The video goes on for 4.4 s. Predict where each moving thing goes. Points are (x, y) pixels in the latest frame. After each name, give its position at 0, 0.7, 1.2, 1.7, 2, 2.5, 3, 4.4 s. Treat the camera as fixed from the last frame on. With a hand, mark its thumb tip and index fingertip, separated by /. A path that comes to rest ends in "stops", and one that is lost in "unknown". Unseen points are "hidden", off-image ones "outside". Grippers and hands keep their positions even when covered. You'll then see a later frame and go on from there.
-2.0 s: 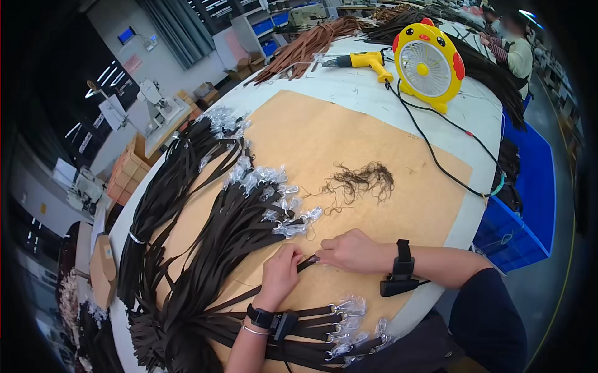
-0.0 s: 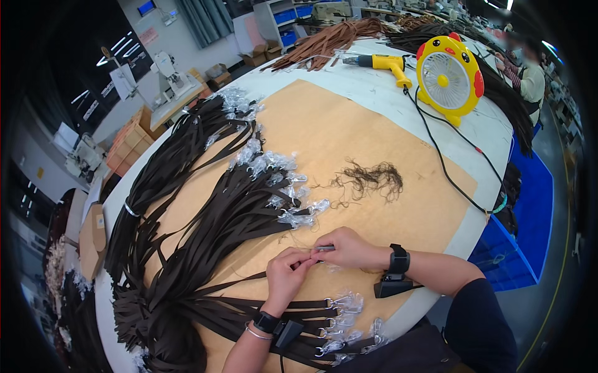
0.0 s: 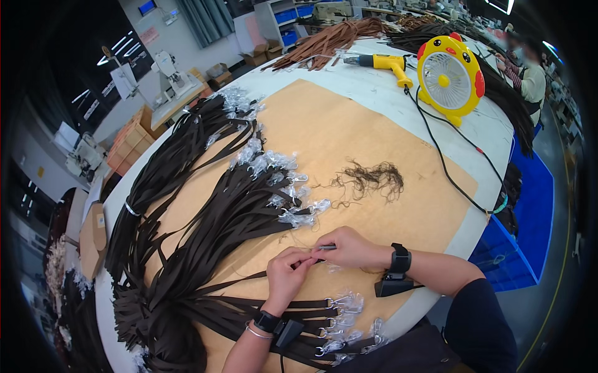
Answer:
metal thread snips: (326, 247) (320, 260) (322, 258) (317, 260) (333, 243) (292, 247) (329, 212) (335, 209)
small bunch of dark straps with clasps: (234, 315) (234, 315) (234, 315) (234, 315) (234, 315) (234, 315) (224, 334) (167, 350)
left hand: (314, 260)/(312, 253) (309, 260)/(307, 259) (307, 259)/(305, 260) (304, 257)/(304, 259) (299, 252)/(301, 247) (251, 273)/(255, 264) (292, 356)/(285, 317) (127, 353)/(117, 351)
right hand: (315, 256)/(314, 255) (328, 265)/(331, 257) (328, 264)/(331, 257) (326, 264)/(328, 259) (329, 254)/(326, 245) (299, 247)/(292, 239) (347, 217)/(335, 207) (356, 211)/(348, 205)

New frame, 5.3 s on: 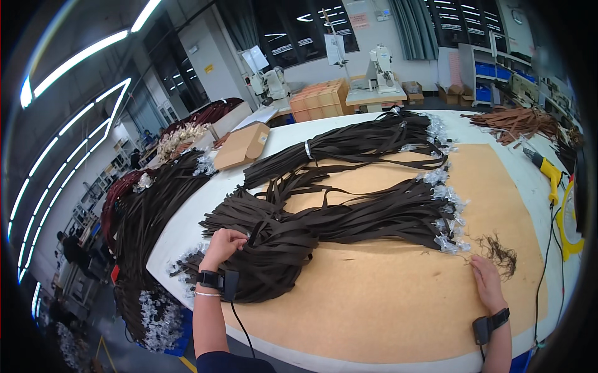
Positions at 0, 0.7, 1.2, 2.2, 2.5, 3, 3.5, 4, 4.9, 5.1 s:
metal thread snips: (470, 259) (474, 252) (517, 248) (448, 288) (448, 288) (448, 288) (448, 288) (448, 288) (448, 288) (450, 280)
clump of dark thread scraps: (499, 256) (499, 256) (495, 250) (504, 261) (505, 285) outside (471, 369) hidden hidden hidden
left hand: (244, 241)/(245, 239) (371, 253)/(372, 253) (473, 269)/(480, 261) (433, 269)/(436, 268) (431, 270)/(432, 270) (428, 264)/(427, 260) (429, 263)/(425, 260) (428, 264)/(424, 260) (428, 271)/(432, 261) (416, 258)/(425, 234)
right hand: (476, 272)/(475, 264) (475, 262)/(475, 255) (510, 249)/(504, 246) (466, 255)/(471, 243) (505, 294)/(503, 289) outside (474, 368)/(471, 368) outside/(475, 372) (467, 315)/(475, 302) (442, 303)/(451, 289)

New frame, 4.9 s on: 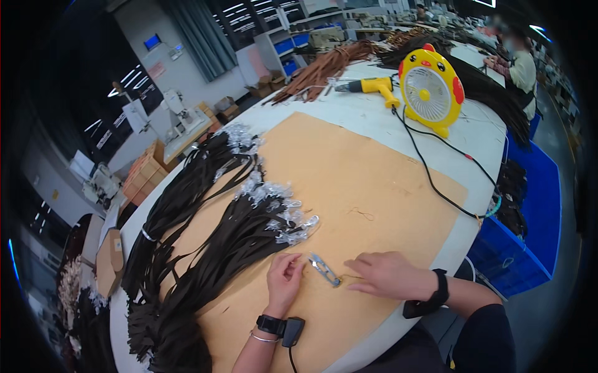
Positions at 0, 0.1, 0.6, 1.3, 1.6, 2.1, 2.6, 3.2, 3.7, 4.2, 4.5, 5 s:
metal thread snips: (325, 269) (318, 263) (333, 249) (315, 238) (309, 263) (302, 235) (323, 227) (347, 199) (324, 252) (342, 237) (366, 269) (346, 287)
large bunch of dark straps with clasps: (227, 252) (227, 252) (224, 249) (241, 263) (242, 262) (239, 264) (242, 262) (248, 263) stops
dark strap with metal clasp: hidden hidden hidden hidden hidden hidden hidden hidden hidden (269, 297) (276, 310) (276, 306)
left hand: (296, 268)/(292, 258) (277, 267)/(264, 245) (246, 250)/(220, 232) (261, 253)/(237, 237) (281, 268)/(273, 259) (293, 276)/(278, 261) (295, 286)/(290, 268) (305, 267)/(297, 244) (285, 238)/(272, 225) (310, 274)/(309, 261) (322, 298)/(320, 298) (334, 293)/(337, 285)
right hand: (364, 276)/(361, 260) (333, 283)/(329, 266) (327, 259)/(335, 256) (317, 244)/(308, 234) (313, 262)/(307, 252) (308, 237)/(302, 227) (316, 229)/(313, 228) (342, 200)/(338, 207) (323, 262)/(327, 251) (334, 247)/(338, 241) (360, 277)/(364, 270) (357, 296)/(351, 282)

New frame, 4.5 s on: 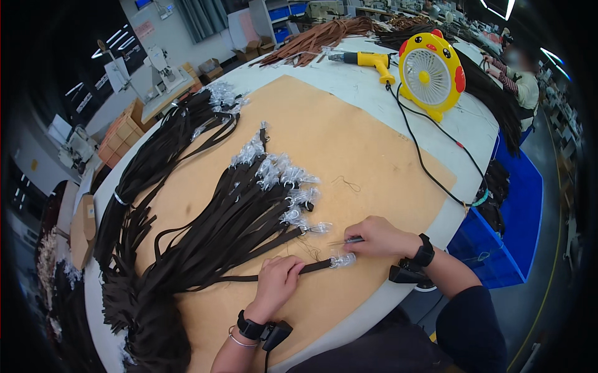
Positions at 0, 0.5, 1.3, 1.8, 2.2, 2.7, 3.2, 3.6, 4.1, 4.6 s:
metal thread snips: (351, 241) (330, 259) (330, 260) (331, 255) (329, 262) (326, 262) (346, 263) (349, 270) (334, 271) (330, 271)
left hand: (304, 268)/(301, 267) (316, 264)/(320, 255) (317, 260)/(319, 256) (310, 259)/(311, 253) (314, 262)/(315, 259) (314, 261)/(315, 258) (306, 268)/(304, 258) (319, 278)/(312, 266) (320, 279)/(316, 271) (317, 275)/(317, 272)
right hand: (344, 249)/(348, 242) (340, 269)/(335, 253) (339, 266)/(342, 257) (338, 262)/(339, 255) (336, 268)/(335, 259) (336, 268)/(333, 260) (344, 270)/(349, 260) (346, 279)/(347, 265) (343, 275)/(336, 265) (341, 274)/(334, 267)

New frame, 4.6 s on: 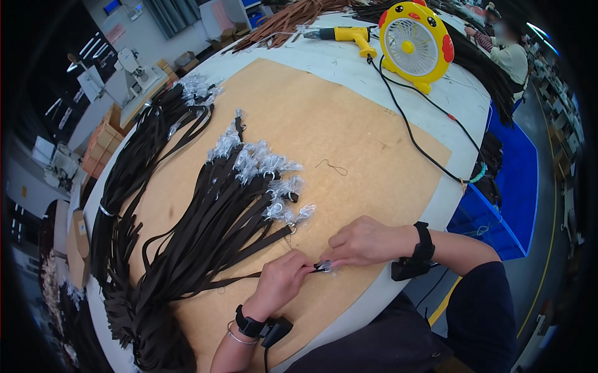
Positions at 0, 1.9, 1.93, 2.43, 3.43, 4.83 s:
metal thread snips: (323, 265) (307, 265) (310, 255) (300, 229) (293, 217) (320, 239)
dark strap with metal clasp: (245, 277) (237, 306) (238, 306) (233, 294) stops
dark strap with metal clasp: (238, 255) (238, 255) (238, 255) (235, 271) stops
left hand: (310, 269)/(309, 266) (278, 302)/(273, 300) (278, 304)/(273, 303) (287, 257)/(280, 250) (290, 270)/(290, 259) (298, 254)/(293, 245)
right hand: (335, 268)/(327, 260) (317, 257)/(300, 253) (326, 248)/(308, 244) (307, 236)/(298, 225) (285, 231)/(294, 220) (311, 252)/(315, 243)

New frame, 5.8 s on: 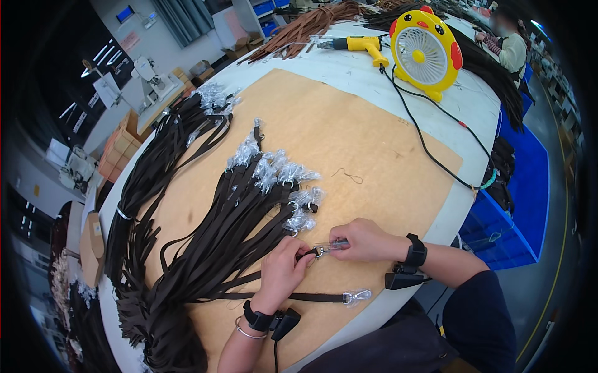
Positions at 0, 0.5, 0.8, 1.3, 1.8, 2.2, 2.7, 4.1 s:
metal thread snips: (336, 245) (336, 246) (337, 243) (333, 247) (338, 243) (317, 250) (315, 252) (313, 256)
left hand: (311, 257)/(306, 250) (308, 255)/(304, 253) (287, 257)/(286, 254) (306, 256)/(303, 254) (308, 262)/(300, 254) (305, 260)/(301, 257) stops
right hand: (332, 253)/(336, 246) (333, 253)/(336, 247) (333, 251)/(337, 245) (333, 253)/(336, 247) (331, 252)/(336, 246) (324, 256)/(321, 245) (324, 256)/(324, 249) (321, 260)/(316, 253)

